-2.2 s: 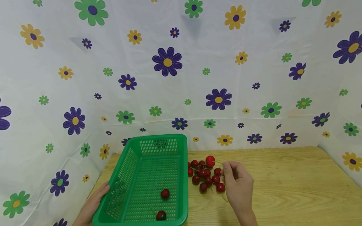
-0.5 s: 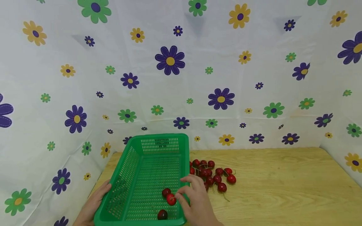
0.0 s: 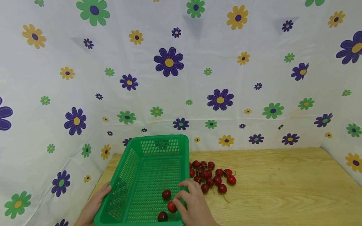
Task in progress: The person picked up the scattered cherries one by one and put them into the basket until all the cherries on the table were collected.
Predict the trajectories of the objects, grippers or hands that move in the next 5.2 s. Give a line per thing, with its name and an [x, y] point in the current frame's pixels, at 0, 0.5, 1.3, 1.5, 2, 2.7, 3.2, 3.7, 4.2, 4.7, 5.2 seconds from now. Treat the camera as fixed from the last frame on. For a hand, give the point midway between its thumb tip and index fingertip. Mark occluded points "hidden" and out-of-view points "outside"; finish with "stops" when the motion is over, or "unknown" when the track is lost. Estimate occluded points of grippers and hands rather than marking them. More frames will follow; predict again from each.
bright red cherry: [172, 207] [176, 208] [176, 208] [176, 209] [175, 212] [174, 216] stops
right hand: [169, 196] [171, 195] [171, 195] [172, 195] [171, 194] [172, 194] [172, 194] [172, 194] [177, 186] [206, 170] [222, 177]

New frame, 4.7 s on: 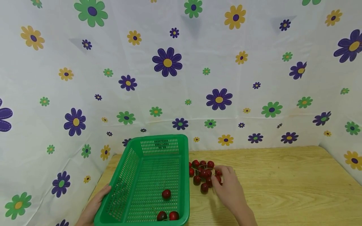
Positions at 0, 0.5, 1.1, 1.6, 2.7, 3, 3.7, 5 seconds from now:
red cherry: [227, 172] [227, 172] [227, 172] [227, 172] [227, 172] [227, 172] [230, 172] [175, 164]
right hand: [205, 169] [222, 176] [220, 182] [220, 185] [226, 183] [226, 179] [224, 168] [175, 162]

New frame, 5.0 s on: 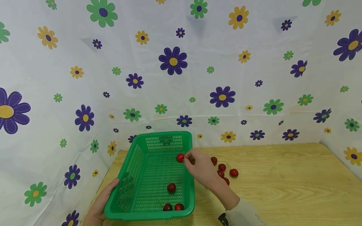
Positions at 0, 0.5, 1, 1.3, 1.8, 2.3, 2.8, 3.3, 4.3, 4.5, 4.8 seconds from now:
red cherry: [180, 158] [171, 171] hidden hidden hidden hidden hidden [178, 186] stops
right hand: [180, 157] [168, 169] [170, 178] [171, 180] [170, 180] [167, 179] [163, 168] [173, 174] [177, 178] [182, 174] [197, 165]

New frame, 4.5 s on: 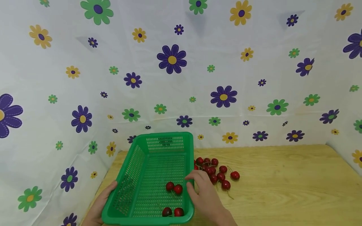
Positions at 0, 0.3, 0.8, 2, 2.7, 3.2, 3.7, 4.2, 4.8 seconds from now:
dark red cherry: [226, 185] [226, 185] [226, 185] [226, 185] [226, 185] [226, 185] [227, 184] [228, 181] [225, 165]
right hand: [181, 177] [197, 168] [223, 160] [237, 167] [234, 169] [221, 187] [224, 192] [228, 185] [221, 173]

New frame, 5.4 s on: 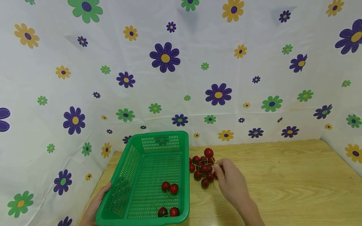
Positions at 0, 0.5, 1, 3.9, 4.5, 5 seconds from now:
dark red cherry: [209, 153] [180, 161] [157, 165] [158, 184] stops
right hand: [207, 164] [181, 170] [162, 171] [162, 178] [159, 173] [161, 169]

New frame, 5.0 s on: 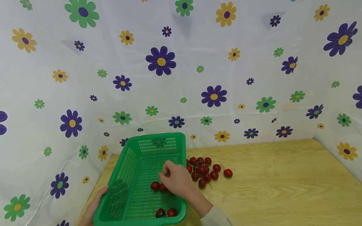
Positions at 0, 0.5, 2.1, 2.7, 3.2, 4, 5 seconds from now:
right hand: [159, 170] [169, 160] [199, 172] [206, 177] [207, 181] [216, 177] [227, 174]

